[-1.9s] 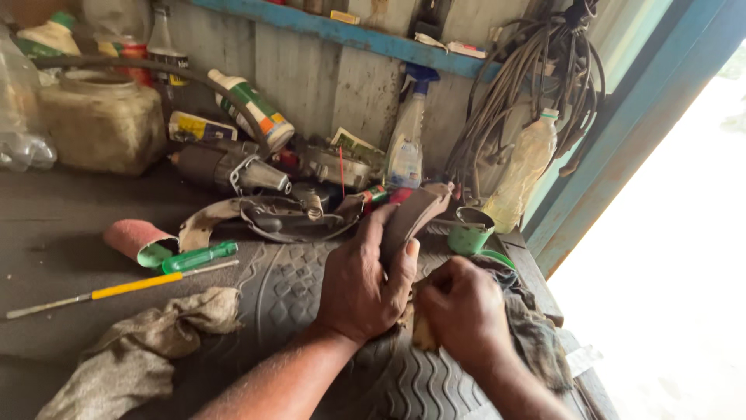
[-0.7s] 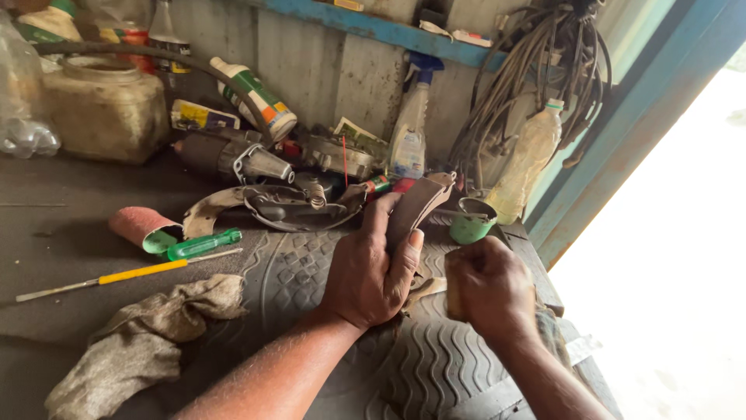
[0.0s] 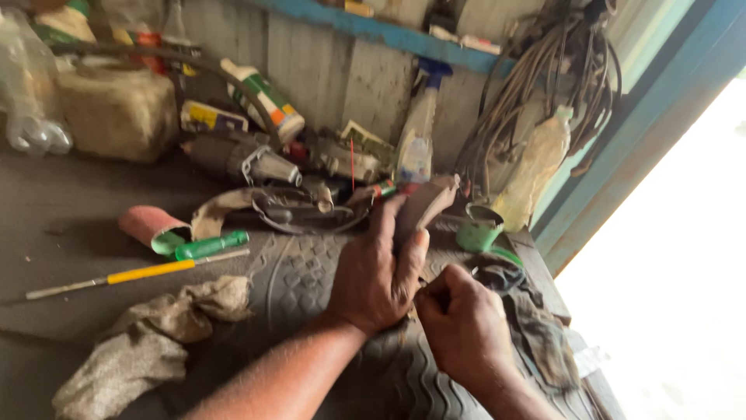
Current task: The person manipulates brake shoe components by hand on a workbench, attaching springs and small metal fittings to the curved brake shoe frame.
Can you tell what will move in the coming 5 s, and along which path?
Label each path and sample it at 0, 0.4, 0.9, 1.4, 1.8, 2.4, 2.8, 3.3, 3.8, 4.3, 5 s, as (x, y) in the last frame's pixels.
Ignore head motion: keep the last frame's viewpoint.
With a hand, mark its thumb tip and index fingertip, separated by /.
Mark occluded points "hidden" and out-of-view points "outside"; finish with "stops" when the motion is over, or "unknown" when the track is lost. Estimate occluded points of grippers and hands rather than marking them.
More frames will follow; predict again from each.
curved brake shoe with lever: (417, 215) (414, 215) (413, 215) (412, 213) (415, 212) (416, 212) (418, 213) (439, 225) (437, 226) (444, 226) (443, 222)
left hand: (421, 233)/(406, 190) (421, 233)/(404, 192) (420, 231)/(404, 192) (420, 231)/(403, 192) (422, 233)/(404, 192) (422, 232)/(405, 191) (423, 234)/(406, 192) (445, 255)/(426, 197) (442, 253)/(426, 202) (445, 260)/(430, 203) (443, 253)/(428, 199)
right hand: (425, 295)/(434, 299) (430, 286)/(442, 291) (425, 289)/(431, 288) (443, 275)/(448, 282) (427, 286)/(434, 296) (428, 295)/(433, 299) (431, 294)/(439, 288) (460, 272)/(466, 271) (449, 279)/(450, 280) (462, 265)/(463, 266) (462, 266)/(457, 270)

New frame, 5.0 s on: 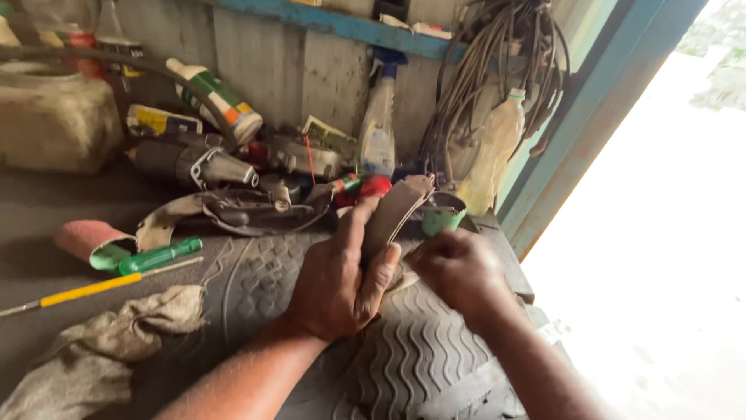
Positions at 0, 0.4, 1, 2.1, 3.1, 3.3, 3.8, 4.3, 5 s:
curved brake shoe with lever: (390, 218) (364, 220) (339, 217) (360, 232) (315, 275) stops
small folded tan sandpaper piece: hidden (459, 264) hidden hidden hidden (413, 254) (401, 257) (395, 286) (388, 318)
left hand: (391, 250)/(374, 197) (365, 238)/(358, 192) (350, 233)/(354, 205) (369, 250)/(370, 215) (312, 211)/(317, 230) (316, 214)/(322, 230) (317, 215)/(327, 227) (313, 215)/(323, 227) (314, 216)/(321, 236)
right hand: (424, 260)/(420, 264) (457, 251)/(455, 255) (393, 271)/(400, 267) (437, 237)/(451, 238) (365, 332)/(370, 332) (413, 254)/(407, 255) (428, 260)/(403, 243) (389, 279)/(387, 266) (376, 287)/(374, 280)

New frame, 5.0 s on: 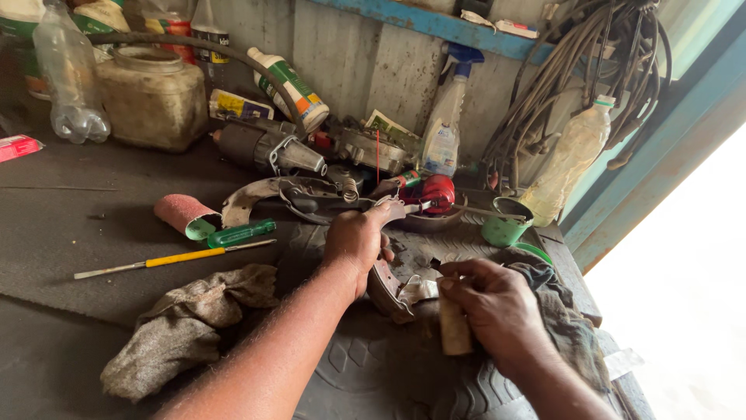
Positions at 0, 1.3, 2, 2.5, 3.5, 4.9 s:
small folded tan sandpaper piece: (453, 317) (445, 315) (441, 334) (437, 349) (435, 299) (413, 298)
right hand: (445, 284)/(441, 276) (435, 277)/(441, 272) (431, 292)/(437, 283) (428, 300)/(436, 295) (440, 302)/(434, 289) (429, 302)/(418, 289)

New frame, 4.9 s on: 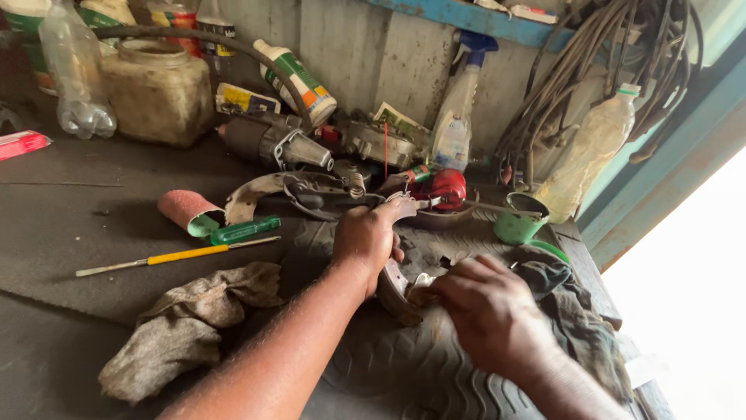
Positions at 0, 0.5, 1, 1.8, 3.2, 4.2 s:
small folded tan sandpaper piece: (424, 296) (429, 291) (444, 294) (468, 298) (431, 314) (435, 314)
right hand: (441, 300)/(430, 287) (448, 294)/(440, 286) (437, 303)/(422, 296) (462, 271)/(465, 273) (429, 272)/(434, 275) (422, 275)/(432, 277)

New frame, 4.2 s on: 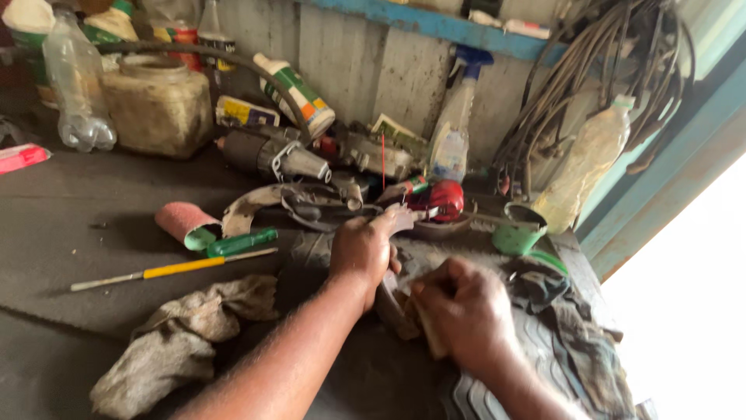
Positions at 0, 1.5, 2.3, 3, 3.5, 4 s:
small folded tan sandpaper piece: (431, 327) (461, 273) (417, 309) stops
right hand: (418, 287)/(428, 289) (466, 277)/(468, 270) (428, 307)/(427, 300) (420, 309)/(419, 302) (426, 313)/(428, 303) (433, 309)/(433, 299)

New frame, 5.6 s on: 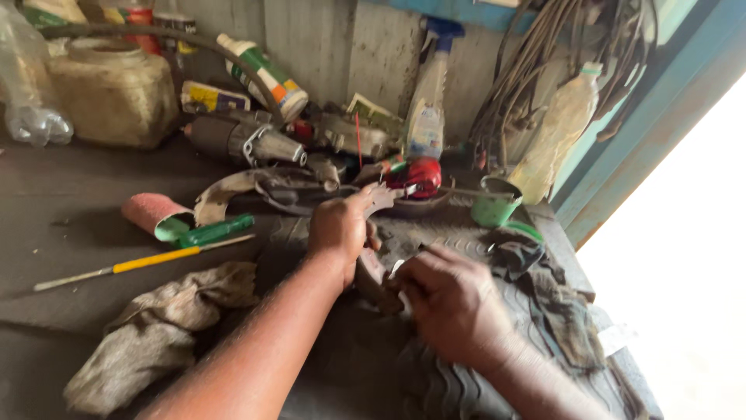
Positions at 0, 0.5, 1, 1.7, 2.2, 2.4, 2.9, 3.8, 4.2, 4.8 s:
curved brake shoe with lever: (368, 258) (371, 257) (367, 254) (369, 246) (429, 205) (383, 249) (359, 241) (340, 306) stops
small folded tan sandpaper piece: (398, 284) (397, 280) (490, 230) hidden hidden hidden (471, 260) (508, 230) (540, 228) (452, 241)
left hand: (370, 187)/(381, 203) (371, 187)/(376, 210) (370, 187)/(379, 205) (386, 175)/(395, 181) (461, 202)/(463, 173) (410, 183)/(424, 179) (366, 180)/(380, 191) (399, 257)/(375, 234) (377, 255)/(360, 249) (393, 254)/(385, 253)
right hand: (407, 286)/(407, 280) (410, 276)/(407, 270) (492, 232)/(497, 229) (318, 406)/(307, 393) (333, 401)/(310, 380) (370, 344)/(371, 331) (467, 282)/(452, 247) (496, 232)/(493, 233) (540, 210)/(524, 204) (455, 241)/(461, 235)

